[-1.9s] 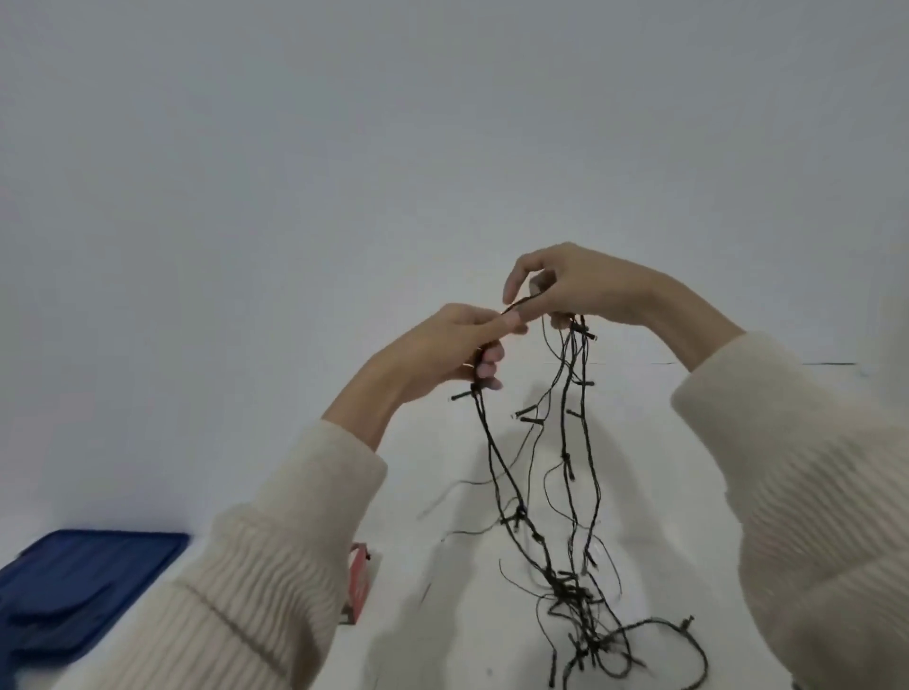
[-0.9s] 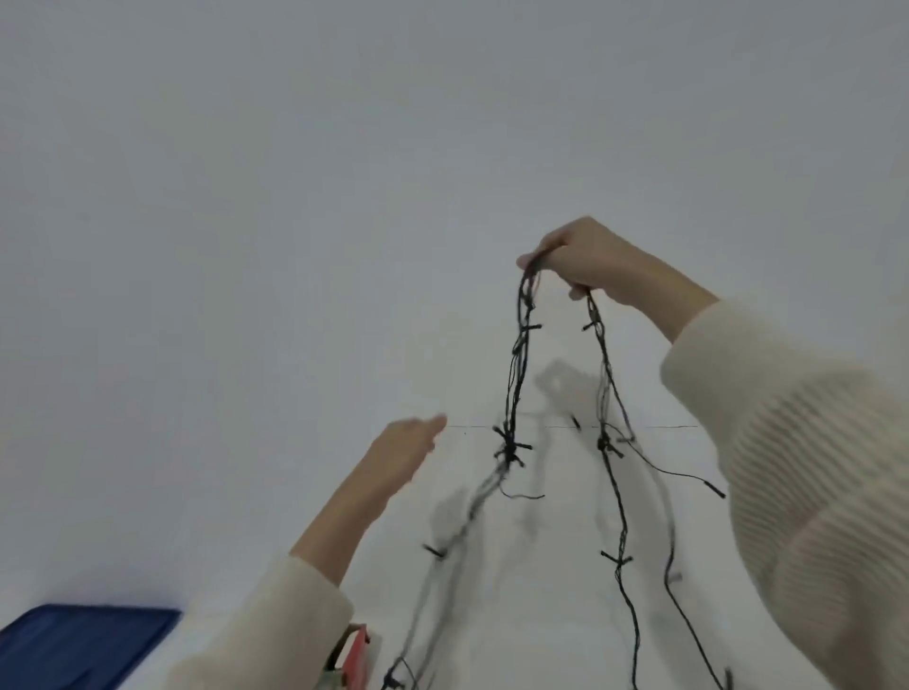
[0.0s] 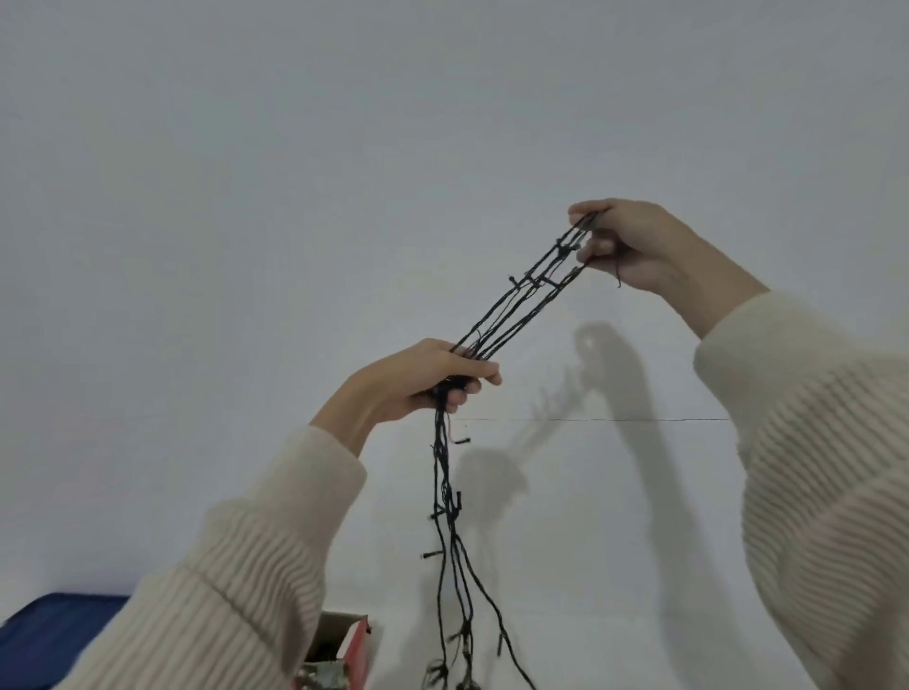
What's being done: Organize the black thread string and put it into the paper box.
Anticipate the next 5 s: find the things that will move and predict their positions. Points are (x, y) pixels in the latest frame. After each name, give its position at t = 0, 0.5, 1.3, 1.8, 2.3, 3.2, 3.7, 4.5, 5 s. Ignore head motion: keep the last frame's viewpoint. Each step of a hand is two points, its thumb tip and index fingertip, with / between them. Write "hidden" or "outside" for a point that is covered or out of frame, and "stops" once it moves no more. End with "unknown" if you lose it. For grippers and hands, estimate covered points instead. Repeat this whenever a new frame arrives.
black string lights: (462, 398) (435, 344) (447, 461) (369, 507) (228, 567) (250, 576) (231, 576) (329, 638) (308, 653)
left hand: (501, 374)/(501, 384) (430, 335)/(433, 352) (474, 327)/(474, 343) (262, 557)/(276, 555) (262, 500)/(265, 447) (260, 590)/(244, 604) (240, 542)/(243, 537) (338, 638)/(359, 634) (306, 644)/(313, 655)
right hand: (585, 232)/(571, 213) (651, 365)/(652, 355) (398, 498)/(404, 459) (408, 498)/(409, 512) (257, 507)/(218, 517) (302, 545)/(278, 550) (239, 563)/(240, 563) (326, 617)/(327, 596) (325, 640)/(327, 652)

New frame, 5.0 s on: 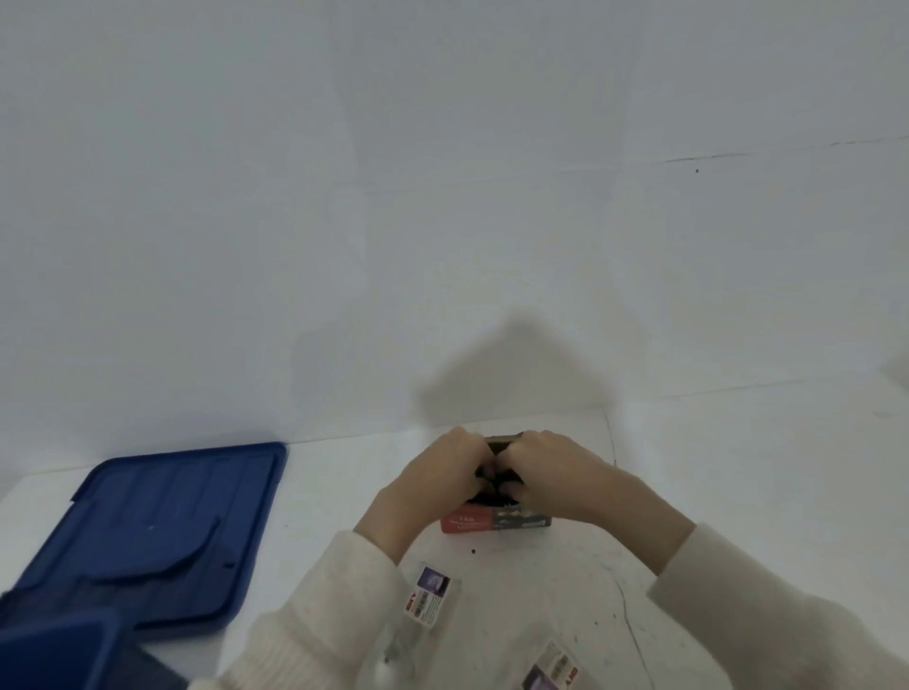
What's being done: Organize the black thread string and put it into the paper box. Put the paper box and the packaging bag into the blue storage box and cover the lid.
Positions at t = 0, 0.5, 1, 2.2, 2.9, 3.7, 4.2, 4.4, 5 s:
black string lights: (494, 487) (473, 486) (505, 487) (495, 484) (495, 484) hidden hidden hidden hidden
red printed paper box: (496, 491) (496, 491) (496, 491) (496, 491) (494, 477) (497, 486) (448, 476) (457, 474) (457, 474)
blue plastic storage box: (71, 657) (71, 657) (71, 657) (71, 657) (71, 657) (71, 657) (71, 657) (71, 657) outside
left hand: (485, 476)/(492, 483) (433, 483)/(434, 468) (479, 467)/(480, 483) (444, 416)/(457, 433) (444, 391)/(451, 387) (462, 500)/(480, 459) (400, 472)/(408, 434) (257, 486)/(257, 425) outside
right hand: (513, 472)/(516, 482) (510, 467)/(506, 473) (526, 474)/(509, 492) (556, 423)/(539, 414) (533, 418)/(538, 370) (527, 507)/(515, 474) (488, 476)/(470, 435) (293, 540)/(299, 483) outside

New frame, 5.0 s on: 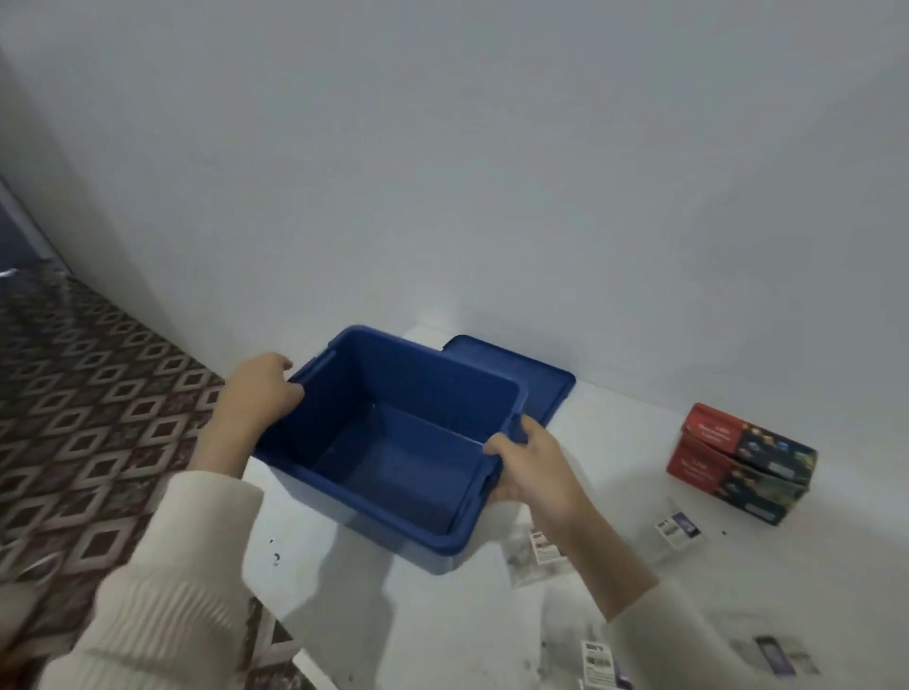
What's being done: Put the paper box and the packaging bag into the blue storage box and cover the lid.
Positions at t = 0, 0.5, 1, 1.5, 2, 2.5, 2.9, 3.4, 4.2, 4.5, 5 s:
red printed paper box: (741, 462) (741, 462) (741, 462) (765, 466) outside outside outside stops
blue plastic storage box: (395, 444) outside outside outside stops
clear packet with purple label: (668, 535) (668, 535) (668, 535) (668, 535) (668, 535) (668, 535) (668, 535) (668, 525) outside outside outside
clear packet with purple label: (774, 654) (774, 654) (774, 654) (774, 654) (774, 654) (774, 654) (774, 654) (737, 662) outside outside outside
left hand: (288, 389)/(287, 365) (840, 459)/(793, 461) outside/(867, 518) (770, 469)/(767, 416) outside outside outside (684, 566)/(650, 491) outside outside outside
right hand: (489, 447)/(486, 420) outside outside outside outside outside outside outside/(728, 598) outside outside outside

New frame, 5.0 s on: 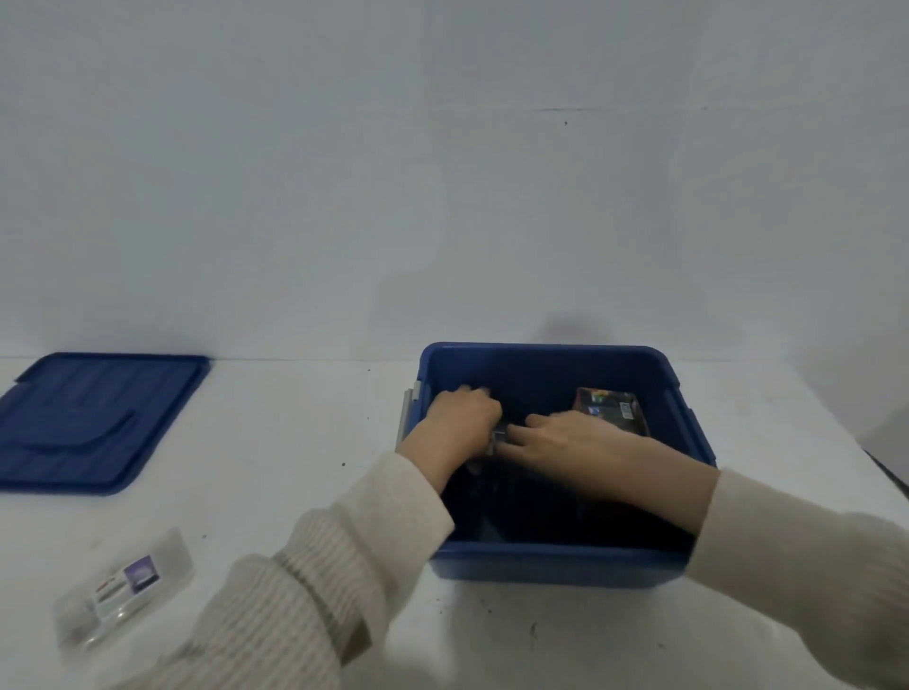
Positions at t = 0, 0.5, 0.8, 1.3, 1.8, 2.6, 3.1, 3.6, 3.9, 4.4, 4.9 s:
blue plastic storage box: (557, 464) (557, 464) (557, 464) (557, 464) (557, 464) (557, 464) (557, 464) (557, 464) (557, 464) (571, 459) (421, 499)
clear packet with purple label: (514, 444) (528, 439) (530, 440) (540, 443) stops
clear packet with purple label: (124, 590) (124, 590) (124, 590) (124, 590) (159, 570) (527, 454) (496, 487) (490, 494) (488, 497) (374, 513) (374, 513)
clear packet with purple label: (171, 688) (171, 688) (171, 688) (171, 688) (187, 669) (624, 377) (556, 416) (556, 499) (543, 521) (441, 526) (441, 526)
left hand: (485, 439)/(489, 413) (483, 425)/(498, 393) (478, 431)/(491, 403) (270, 440)/(294, 414) (148, 631)/(136, 524) (496, 476)/(517, 415) (474, 469)/(504, 424) (480, 459)/(506, 434) (479, 455)/(502, 441) (444, 403)/(450, 328) (319, 429)/(305, 348)
right hand: (527, 457)/(476, 432) (535, 450)/(513, 428) (533, 455)/(521, 438) (255, 498)/(236, 478) outside/(131, 610) (596, 417)/(609, 339) (552, 465)/(547, 395) (569, 497)/(512, 484) (556, 521)/(491, 510) (586, 414)/(562, 374) (488, 429)/(492, 374)

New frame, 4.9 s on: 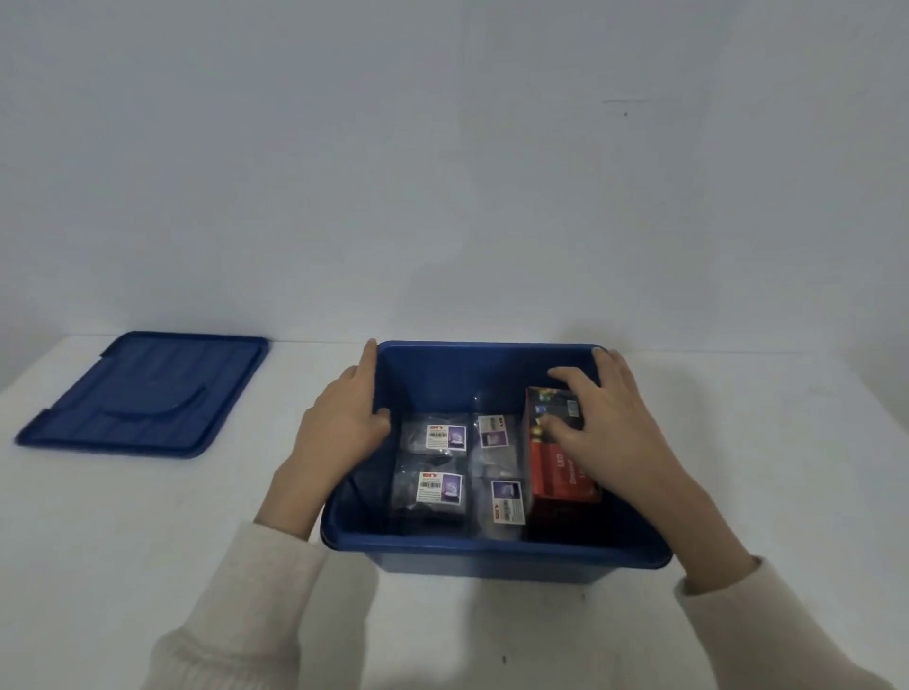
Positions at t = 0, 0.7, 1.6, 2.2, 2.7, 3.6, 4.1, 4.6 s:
blue plastic storage box: (494, 462) (382, 523) stops
blue plastic lid: (149, 391) (151, 393) (162, 414) (179, 286) (425, 304) (459, 450) stops
left hand: (382, 405)/(369, 329) (228, 428)/(235, 416) (235, 424)/(236, 433) (141, 284)/(129, 273) (261, 263)/(219, 248) (323, 419)/(334, 427) (323, 433)/(303, 376) (294, 396)/(307, 374)
right hand: (544, 407)/(547, 357) (501, 416)/(513, 382) (498, 417)/(508, 382) (502, 418)/(510, 388) (574, 273)/(545, 275) (571, 424)/(584, 398) (573, 424)/(574, 404) (574, 425)/(574, 409)

